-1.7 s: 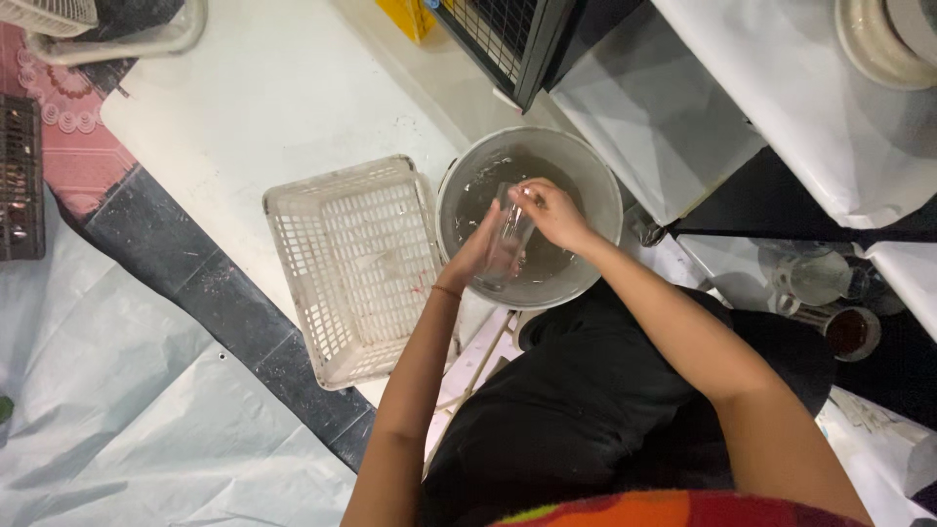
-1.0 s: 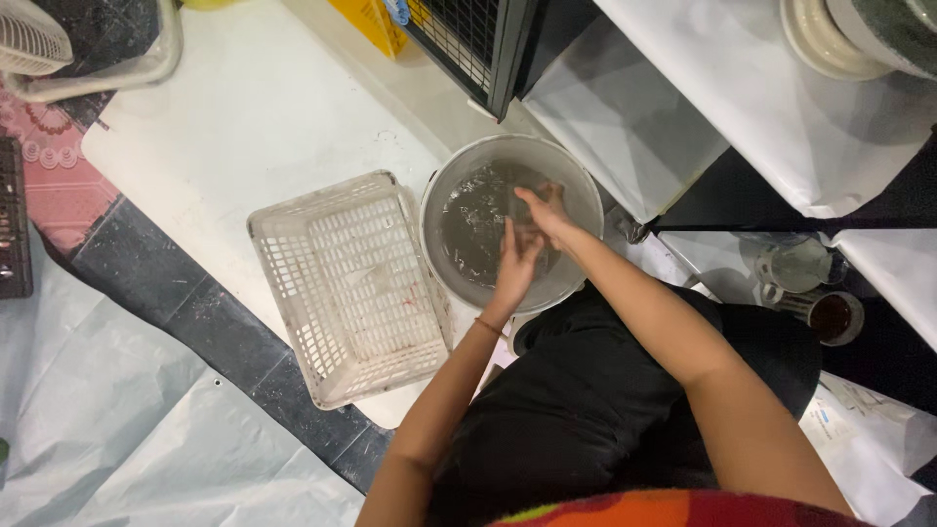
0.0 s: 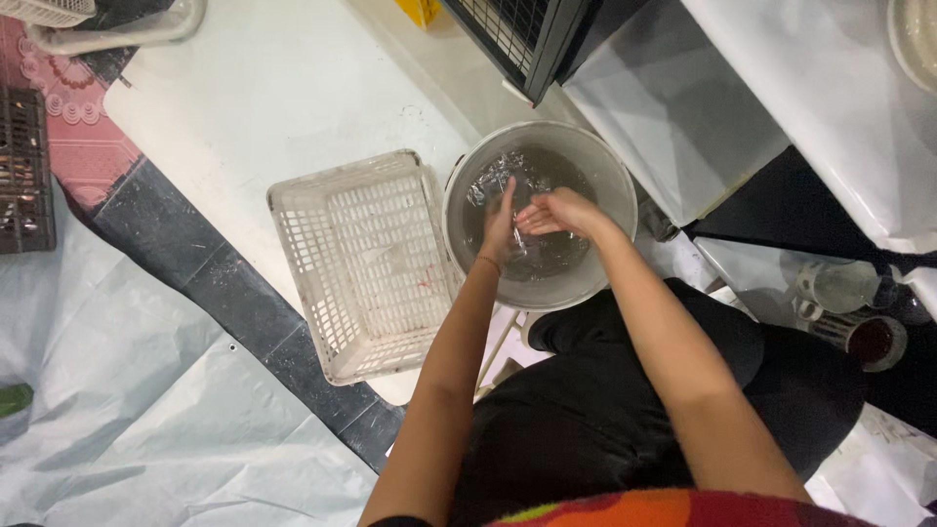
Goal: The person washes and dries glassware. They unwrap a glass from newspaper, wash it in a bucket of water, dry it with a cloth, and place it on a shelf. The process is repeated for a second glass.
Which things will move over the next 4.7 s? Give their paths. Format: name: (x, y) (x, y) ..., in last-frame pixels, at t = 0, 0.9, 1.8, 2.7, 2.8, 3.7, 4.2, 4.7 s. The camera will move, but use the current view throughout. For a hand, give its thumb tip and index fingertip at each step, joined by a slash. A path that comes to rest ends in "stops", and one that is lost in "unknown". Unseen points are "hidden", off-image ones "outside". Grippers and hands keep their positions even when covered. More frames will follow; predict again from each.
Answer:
clear ribbed drinking glass: (520, 228) (530, 188) (540, 220) (543, 217) (547, 214) (537, 222) (525, 224) (538, 206)
left hand: (513, 183)/(505, 189) (507, 187)/(536, 189) (516, 178)/(525, 178) (502, 171)/(514, 191) (512, 173)/(519, 199) (500, 181)/(506, 193) (501, 190)/(523, 192) (524, 189)/(559, 192)
right hand: (534, 194)/(521, 216) (511, 210)/(561, 175) (520, 199)/(542, 188) (541, 238)/(546, 213) (534, 237)/(548, 192) (523, 243)/(544, 208) (526, 248)/(546, 204) (524, 232)/(532, 211)

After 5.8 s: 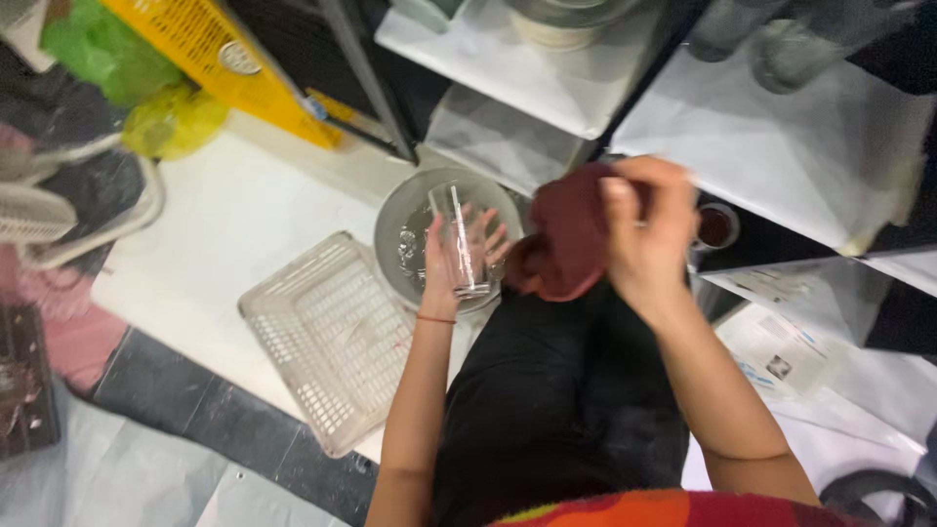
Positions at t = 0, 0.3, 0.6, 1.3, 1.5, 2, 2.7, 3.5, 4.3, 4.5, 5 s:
clear ribbed drinking glass: (460, 240) (445, 238) (449, 257) (432, 265) (410, 264) (417, 261) (442, 236) (471, 241) (485, 238) (487, 243) (525, 218)
maroon cloth: (568, 234) (477, 256) (506, 249) (483, 224) (481, 228) (525, 251) (444, 291) (481, 240) (493, 248) (490, 252) (529, 252)
left hand: (438, 215)/(472, 204) (429, 230)/(469, 216) (425, 243)/(457, 228) (405, 253)/(433, 228) (382, 251)/(408, 224) (393, 245)/(414, 229) (434, 265)/(457, 240) (440, 254)/(437, 233) (445, 252)/(453, 209) (461, 273)/(448, 225) (461, 279)/(461, 276)
right hand: (614, 185)/(630, 174) (476, 202)/(486, 191) (512, 175)/(514, 179) (480, 187)/(495, 175) (485, 188)/(498, 177) (483, 211)/(470, 218) (443, 280)/(460, 231) (462, 255)/(497, 205) (475, 265)/(499, 213) (479, 268)/(504, 217) (553, 215)/(522, 200)

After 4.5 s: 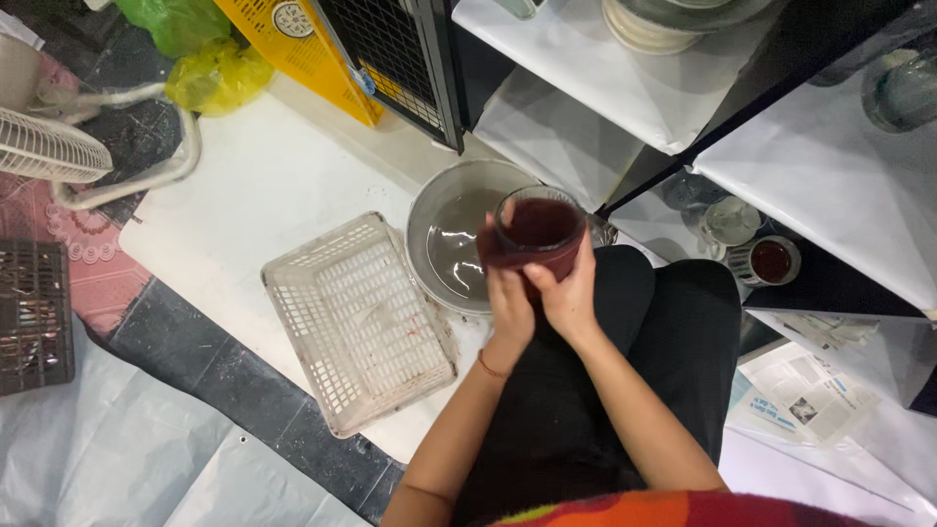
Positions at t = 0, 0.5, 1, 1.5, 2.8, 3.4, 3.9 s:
clear ribbed drinking glass: (537, 237) (574, 216) (555, 236) (555, 259) (556, 255) (558, 251) (518, 237)
maroon cloth: (530, 246) (566, 251) (553, 270) (570, 274) (577, 264) (584, 281) (635, 257)
left hand: (508, 264)/(499, 213) (503, 270)/(501, 267) (568, 273)/(526, 209) (544, 286)/(518, 215) (552, 324)/(520, 238) (550, 325)/(533, 251) (532, 309)/(516, 234)
right hand: (526, 262)/(556, 212) (606, 217)/(573, 196) (577, 233)/(579, 194) (546, 284)/(597, 210) (569, 209)/(580, 156) (588, 232)/(595, 186) (716, 231)/(697, 199)

